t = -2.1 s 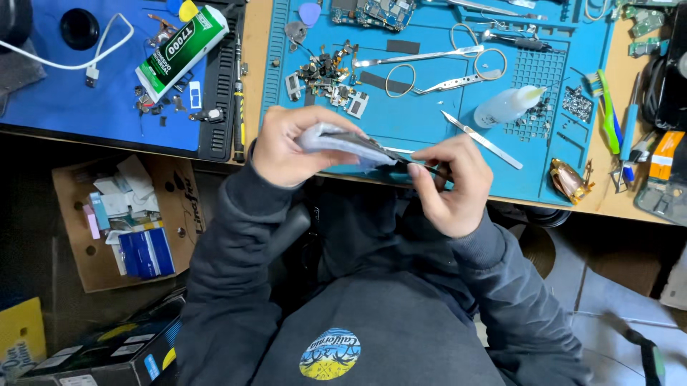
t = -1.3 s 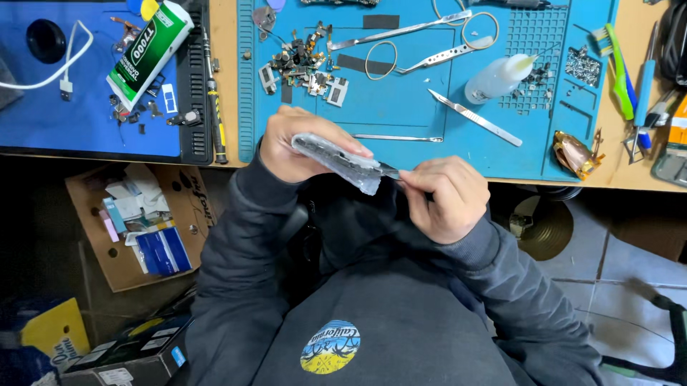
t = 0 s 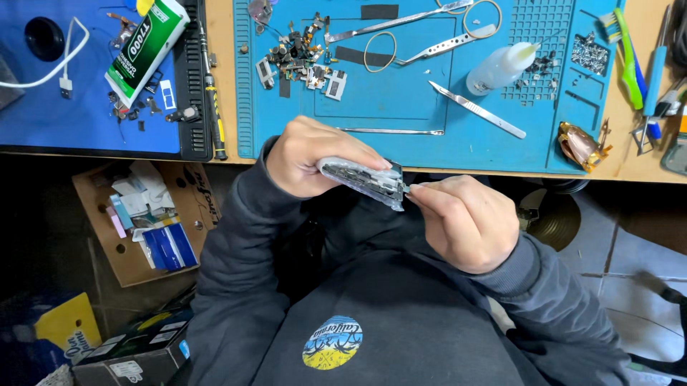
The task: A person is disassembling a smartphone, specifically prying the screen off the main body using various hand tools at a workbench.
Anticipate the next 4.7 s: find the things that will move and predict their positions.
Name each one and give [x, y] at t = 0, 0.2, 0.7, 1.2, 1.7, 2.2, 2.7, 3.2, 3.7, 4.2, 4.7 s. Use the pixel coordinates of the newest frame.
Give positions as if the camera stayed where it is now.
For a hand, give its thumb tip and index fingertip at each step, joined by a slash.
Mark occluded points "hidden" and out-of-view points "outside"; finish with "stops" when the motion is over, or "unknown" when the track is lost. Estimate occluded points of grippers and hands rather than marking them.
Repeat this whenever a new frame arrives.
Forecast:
smartphone body with cracked display: [367, 179] [371, 183] [380, 193] [378, 186] [375, 161] [365, 146] [348, 167] [348, 171] [360, 172] [336, 148] [326, 156]
phone front glass panel: [359, 186] [365, 191] [372, 201] [371, 195] [367, 172] [357, 157] hidden hidden hidden [318, 168] [309, 188]
piece of bubble wrap: [352, 182] [352, 181] [357, 182] [355, 176] [352, 169] [350, 156] [315, 162] [308, 162] [311, 162] [327, 158] [312, 153]
flat metal pry tool: [407, 190] [412, 194] [417, 203] [419, 191] [413, 174] [406, 161] [390, 176] [390, 172] [401, 172] [376, 165] [360, 174]
left hand: [370, 178]/[376, 171] [371, 176]/[379, 174] [374, 183]/[388, 178] [375, 187]/[389, 167] [373, 175]/[390, 143] [374, 169]/[386, 116] [341, 177]/[351, 162] [338, 177]/[346, 165] [340, 180]/[356, 159] [336, 193]/[315, 108] [347, 169]/[283, 99]
right hand: [424, 185]/[415, 187] [428, 190]/[420, 192] [431, 215]/[424, 209] [434, 217]/[426, 199] [430, 202]/[426, 182] [423, 177]/[421, 167] [410, 179]/[402, 178] [408, 183]/[402, 178] [410, 182]/[410, 174] [396, 192]/[389, 175] [372, 203]/[373, 184]

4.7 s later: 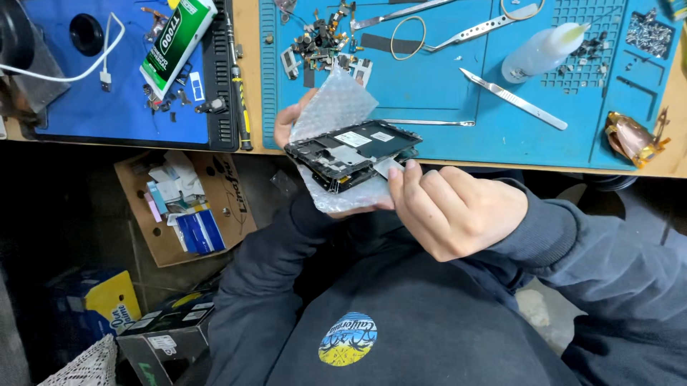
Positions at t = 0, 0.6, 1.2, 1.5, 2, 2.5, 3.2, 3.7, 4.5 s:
smartphone body with cracked display: [352, 148] [346, 138] [347, 121] [340, 104] [347, 127] [345, 143] stops
phone front glass panel: [335, 180] [323, 160] [326, 133] [328, 110] [333, 148] [335, 179] [339, 172] stops
piece of bubble wrap: [338, 145] [335, 128] [333, 122] [330, 120] [338, 130] [335, 169] [338, 169] stops
flat metal pry tool: [388, 167] [398, 166] [407, 134] [405, 125] [400, 136] [394, 152] [399, 150] [407, 148] [399, 147]
left hand: [373, 162]/[310, 90] [356, 156]/[299, 83] [353, 143]/[302, 75] [355, 126]/[307, 77] [367, 153]/[311, 88] [371, 172]/[314, 117] [371, 167]/[325, 124] [378, 167]/[320, 126] [382, 174]/[325, 128]
right hand: [399, 197]/[401, 178] [414, 183]/[413, 173] [425, 137]/[427, 137] [424, 118]/[428, 120] [418, 146]/[420, 141] [417, 149]/[410, 146] [411, 141]/[412, 141] [419, 144]/[424, 134] [415, 138]/[424, 146]

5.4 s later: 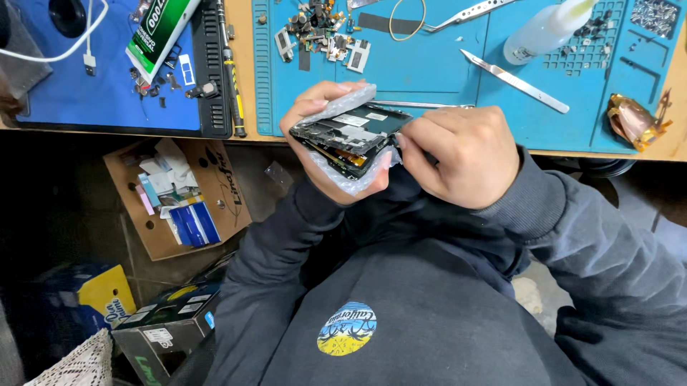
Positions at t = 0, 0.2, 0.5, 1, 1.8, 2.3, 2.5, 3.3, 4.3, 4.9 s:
smartphone body with cracked display: [351, 128] [351, 128] [352, 127] [348, 124] [334, 102] [328, 73] [335, 60] [344, 71] [363, 58] [349, 50]
phone front glass panel: [338, 164] [338, 166] [339, 166] [335, 163] [312, 122] [320, 89] [322, 91] [313, 114] [307, 102] [311, 92]
piece of bubble wrap: [343, 161] [343, 161] [343, 161] [340, 160] [323, 119] [314, 99] [305, 102] [266, 95] [249, 80] [267, 75]
flat metal pry tool: [394, 139] [393, 140] [393, 140] [389, 136] [382, 114] [393, 95] [398, 79] [406, 78] [418, 70] [423, 79]
left hand: [386, 160]/[324, 111] [385, 161]/[322, 111] [385, 161]/[322, 110] [381, 157]/[317, 107] [351, 123]/[307, 79] [344, 106]/[299, 53] [336, 104]/[297, 49] [292, 101]/[299, 85] [272, 98]/[276, 45] [293, 84]/[307, 84]
right hand: [405, 132]/[421, 145] [405, 133]/[419, 148] [404, 132]/[418, 149] [398, 129]/[420, 154] [416, 116]/[427, 136] [406, 94]/[418, 101] [413, 73]/[420, 91] [421, 75]/[439, 89] [425, 68]/[431, 64] [423, 77]/[435, 80]

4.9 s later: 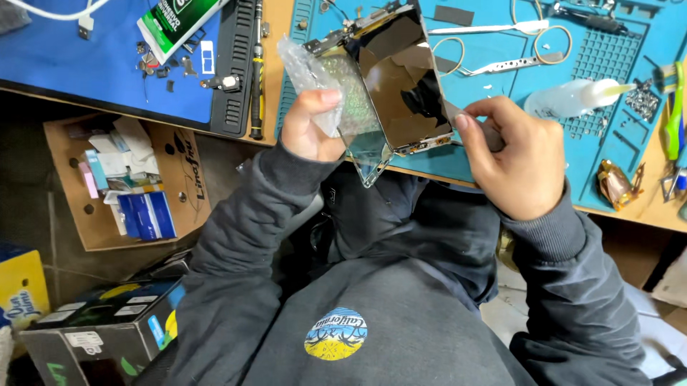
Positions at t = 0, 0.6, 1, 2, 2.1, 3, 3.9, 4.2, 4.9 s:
smartphone body with cracked display: [399, 77] [381, 64] [390, 67] [431, 70] [434, 83] [433, 85] [433, 71] [436, 66] [443, 89]
phone front glass panel: [352, 109] [331, 102] [346, 108] [380, 105] [383, 106] [415, 118] [388, 107] [373, 95] [357, 100]
piece of bubble wrap: [311, 84] [281, 75] [305, 95] [340, 90] [348, 95] [414, 124] [393, 116] [377, 107] [357, 128]
flat metal pry tool: [462, 118] [462, 128] [477, 146] hidden hidden hidden hidden [492, 147] [492, 147]
left hand: [335, 97]/[350, 101] [308, 88]/[311, 78] [331, 121]/[329, 84] [362, 100]/[353, 71] [369, 100]/[359, 77] [388, 111]/[382, 63] [378, 104]/[344, 121] [361, 96]/[348, 101] [347, 116]/[344, 107]
right hand: [463, 117]/[472, 121] [484, 139]/[475, 127] [477, 128]/[474, 121] [459, 128]/[472, 114] [454, 129]/[470, 121] [448, 128]/[457, 134] [491, 132]/[512, 100] [514, 142]/[535, 132] [460, 146]/[497, 103]

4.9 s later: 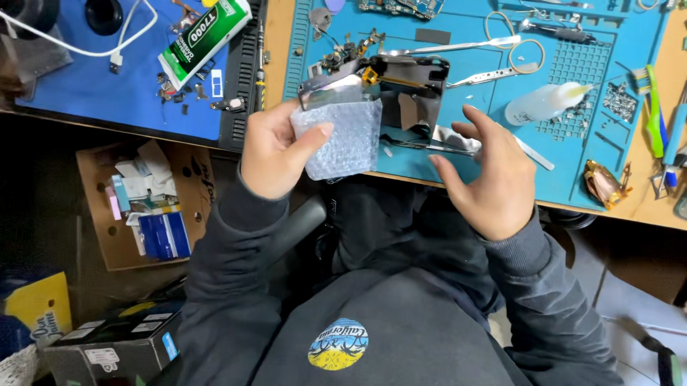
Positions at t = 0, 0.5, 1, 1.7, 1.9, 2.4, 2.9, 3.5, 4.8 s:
smartphone body with cracked display: [413, 99] [398, 121] [412, 122] [389, 141] [386, 141] [392, 143] [384, 156] [386, 161] [447, 156]
phone front glass panel: [338, 113] [348, 120] [360, 117] [340, 124] [341, 121] [347, 117] [350, 130] [389, 120] [485, 128]
piece of bubble wrap: [339, 137] [351, 149] [360, 140] [331, 127] [333, 123] [339, 121] [337, 125] [377, 121] hidden
silver scalpel: [531, 153] [531, 153] [531, 153] [531, 153] [531, 153] [500, 139] [498, 156] [493, 173] [502, 140]
left hand: [330, 127]/[327, 119] [336, 144]/[337, 132] [350, 134]/[350, 114] [318, 135]/[341, 110] [321, 130]/[341, 107] [325, 131]/[347, 105] [318, 129]/[347, 113] [345, 97]/[368, 99] [457, 99]/[461, 112]
right hand: [438, 151]/[465, 109] [410, 165]/[425, 133] [407, 176]/[432, 86] [482, 157]/[494, 142] [475, 150]/[483, 143] [511, 147]/[532, 150] [518, 162]/[535, 166] [526, 170]/[523, 169] [534, 158]/[503, 147]

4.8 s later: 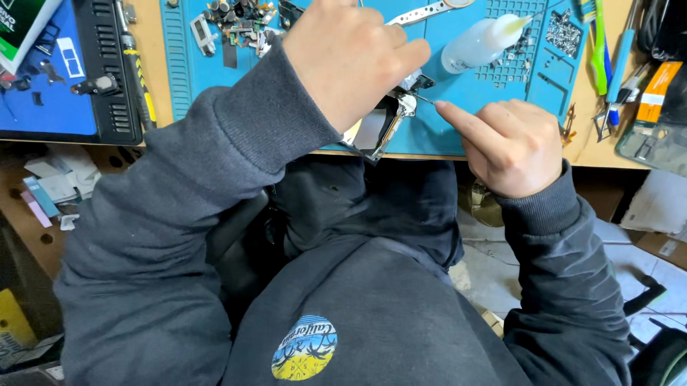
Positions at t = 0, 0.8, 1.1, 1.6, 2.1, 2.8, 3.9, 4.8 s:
smartphone body with cracked display: [376, 123] [374, 123] [330, 93] stops
phone front glass panel: [416, 83] [415, 82] [413, 75] [291, 5] [166, 141] [390, 211] hidden hidden
piece of bubble wrap: hidden hidden [402, 73] [280, 11] [175, 123] [386, 222] [575, 242] [552, 257]
silver scalpel: [429, 101] [420, 103] [423, 111] [428, 90] [435, 98] [455, 113] stops
left hand: [381, 49]/[385, 66] [380, 44]/[383, 67] [365, 48]/[381, 58] outside [149, 131]/[205, 41] [377, 218]/[347, 189] [574, 236]/[585, 227] [558, 248]/[558, 217]
right hand: [474, 113]/[440, 104] [461, 116]/[432, 105] [465, 119]/[435, 108] [462, 116]/[442, 98] [449, 106]/[444, 101] [481, 222]/[467, 201] [460, 301]/[464, 288] [447, 267]/[452, 251]

